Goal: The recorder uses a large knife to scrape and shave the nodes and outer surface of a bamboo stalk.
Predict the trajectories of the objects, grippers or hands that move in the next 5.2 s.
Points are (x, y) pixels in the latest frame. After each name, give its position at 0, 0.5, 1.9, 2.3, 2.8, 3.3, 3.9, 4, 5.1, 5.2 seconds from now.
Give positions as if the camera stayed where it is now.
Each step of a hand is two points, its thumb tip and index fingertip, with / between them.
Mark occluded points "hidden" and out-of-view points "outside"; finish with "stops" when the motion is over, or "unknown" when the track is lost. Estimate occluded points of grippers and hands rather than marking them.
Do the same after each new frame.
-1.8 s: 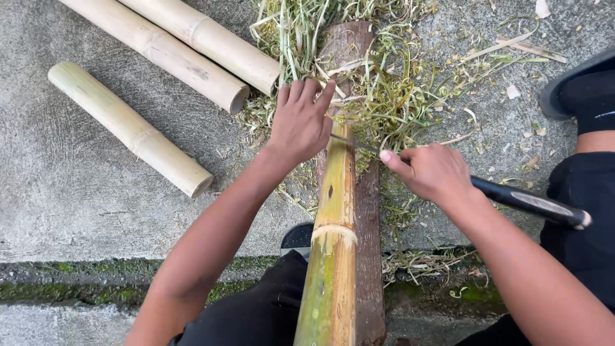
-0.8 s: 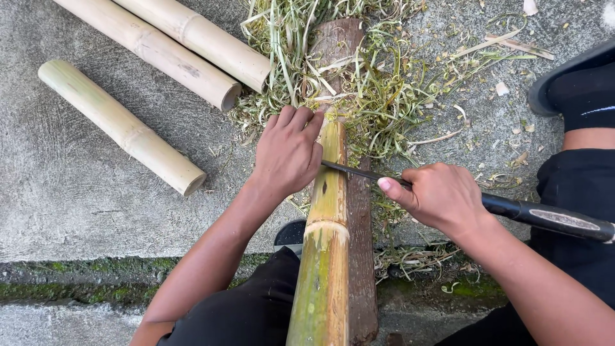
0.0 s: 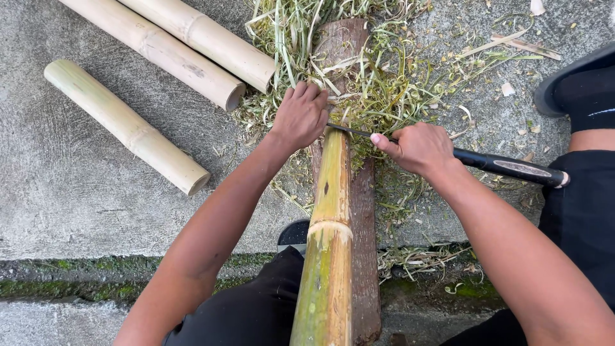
large knife with black handle: (373, 136) (378, 140) (378, 136) (374, 124) (378, 126) (353, 137) (369, 147) (380, 154) (391, 163) (390, 166)
green and yellow bamboo stalk: (330, 230) (330, 230) (330, 230) (330, 230) (330, 230) (330, 230) (330, 230) (313, 215) (329, 216) (329, 216)
left hand: (321, 109)/(320, 93) (323, 108)/(318, 72) (320, 113)/(324, 94) (320, 102)/(321, 80) (320, 101)/(320, 61) (290, 92)/(281, 87) (291, 120)/(286, 108) (306, 166)/(311, 150) (323, 96)/(318, 96) (326, 103)/(326, 97)
right hand: (371, 141)/(405, 157) (378, 144)/(406, 161) (376, 143)/(410, 155) (371, 127)/(396, 136) (380, 131)/(403, 142) (343, 145)/(364, 153) (366, 164)/(394, 162) (383, 167)/(410, 169) (397, 172)/(426, 192) (394, 174)/(423, 192)

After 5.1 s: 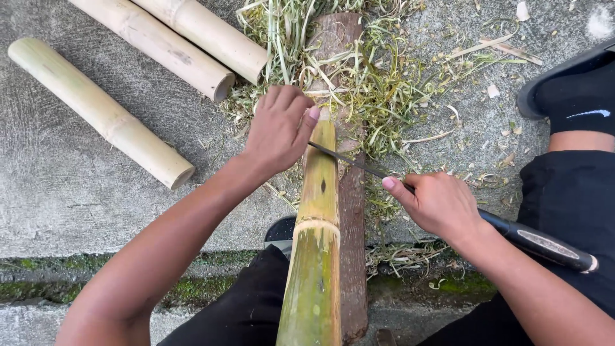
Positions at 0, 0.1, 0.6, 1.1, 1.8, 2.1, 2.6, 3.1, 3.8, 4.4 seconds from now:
large knife with black handle: (380, 175) (379, 178) (376, 171) (370, 159) (367, 153) (374, 170) (363, 147) (360, 140) (374, 184) (358, 134)
left hand: (315, 109)/(309, 108) (317, 116)/(317, 109) (323, 121)/(322, 113) (325, 109)/(320, 106) (321, 109)/(318, 104) (318, 121)/(314, 113) (318, 107)/(307, 107) (313, 102)/(304, 99) (303, 143)/(307, 115) (306, 99)/(299, 79)
right hand: (386, 183)/(412, 202) (383, 185)/(409, 201) (381, 179)/(407, 202) (375, 164)/(397, 190) (371, 157)/(394, 182) (375, 175)/(398, 197) (365, 153)/(387, 174) (360, 144)/(384, 164) (374, 191)/(406, 210) (359, 138)/(385, 158)

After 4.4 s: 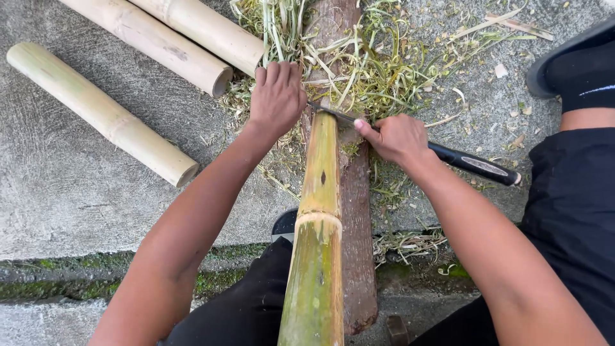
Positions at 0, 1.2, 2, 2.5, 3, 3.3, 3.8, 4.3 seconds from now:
large knife with black handle: (356, 121) (387, 230) (378, 174) (388, 224) (373, 170) (391, 227) (372, 166) (383, 202)
left hand: (298, 87)/(290, 66) (324, 173)/(335, 122) (318, 125)/(320, 103) (314, 174)/(323, 119) (309, 121)/(310, 99) (312, 176)/(319, 129) (309, 122)/(294, 127) (320, 149)/(314, 123)
right hand: (356, 126)/(385, 145) (382, 243)/(399, 247) (374, 184)/(400, 200) (379, 238)/(408, 238) (370, 181)/(397, 200) (385, 243)/(413, 245) (368, 174)/(388, 193) (381, 216)/(410, 226)

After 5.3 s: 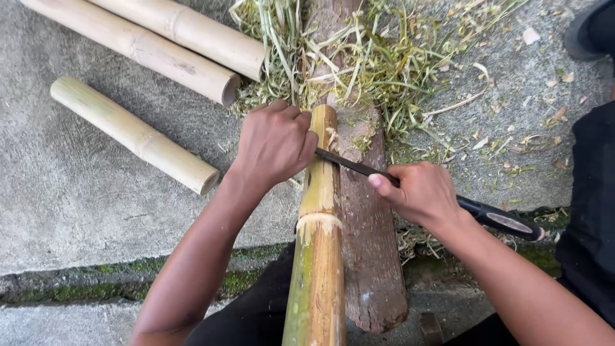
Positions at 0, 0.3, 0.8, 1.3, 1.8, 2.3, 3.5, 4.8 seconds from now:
large knife with black handle: (371, 173) (380, 227) (374, 202) (372, 183) (380, 216) (370, 157) (366, 150) (375, 209)
left hand: (307, 131)/(292, 141) (296, 183)/(293, 148) (297, 161)/(283, 167) (301, 140)/(284, 156) (304, 170)/(289, 174) (300, 116)/(286, 133) (305, 113)/(287, 134) (295, 173)/(277, 186)
right hand: (373, 185)/(406, 202) (379, 242)/(422, 250) (377, 216)/(414, 228) (375, 203)/(410, 217) (384, 228)/(419, 235) (366, 168)/(398, 181) (368, 159)/(397, 177) (375, 220)/(416, 232)

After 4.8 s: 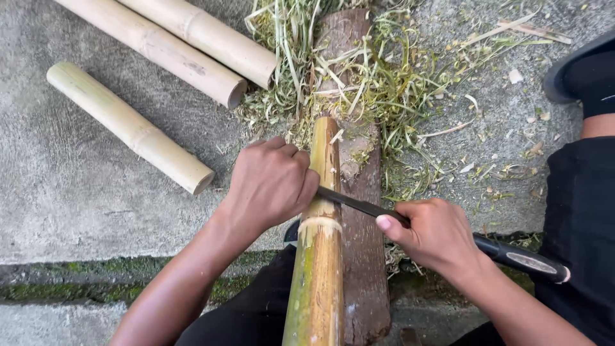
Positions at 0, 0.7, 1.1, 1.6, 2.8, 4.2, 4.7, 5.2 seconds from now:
large knife with black handle: (379, 211) (373, 197) (357, 152) (358, 162) (393, 226) (385, 184) (386, 187) (390, 203)
left hand: (308, 172)/(289, 183) (306, 153)/(288, 170) (307, 116)/(288, 133) (302, 128)/(291, 126) (307, 191)/(304, 164) (312, 153)/(306, 157) (315, 154)/(305, 165) (312, 174)/(308, 167)
right hand: (377, 222)/(412, 236) (372, 207)/(405, 224) (355, 158)/(389, 177) (352, 170)/(379, 180) (391, 239)/(443, 248) (382, 197)/(428, 211) (380, 199)/(427, 214) (386, 218)/(425, 228)

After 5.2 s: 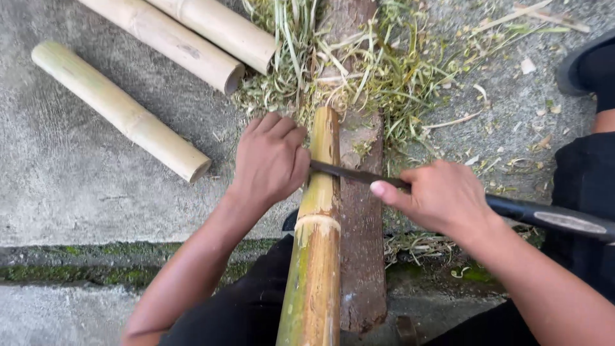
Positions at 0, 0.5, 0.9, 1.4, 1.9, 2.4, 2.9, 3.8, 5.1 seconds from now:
large knife with black handle: (379, 180) (371, 165) (368, 138) (369, 128) (378, 155) (372, 121) (385, 168) (376, 147) (384, 185)
left hand: (303, 148)/(299, 143) (303, 132)/(301, 132) (307, 109)/(302, 117) (314, 99)/(305, 108) (313, 123)/(308, 110) (318, 91)/(311, 84) (321, 128)/(323, 107) (318, 105)/(312, 99) (314, 132)/(316, 112)
right hand: (374, 194)/(412, 208) (368, 176)/(410, 193) (365, 144)/(407, 163) (368, 134)/(406, 155) (373, 157)/(401, 169) (370, 126)/(404, 147) (383, 176)/(415, 199) (375, 158)/(410, 183) (383, 192)/(414, 217)

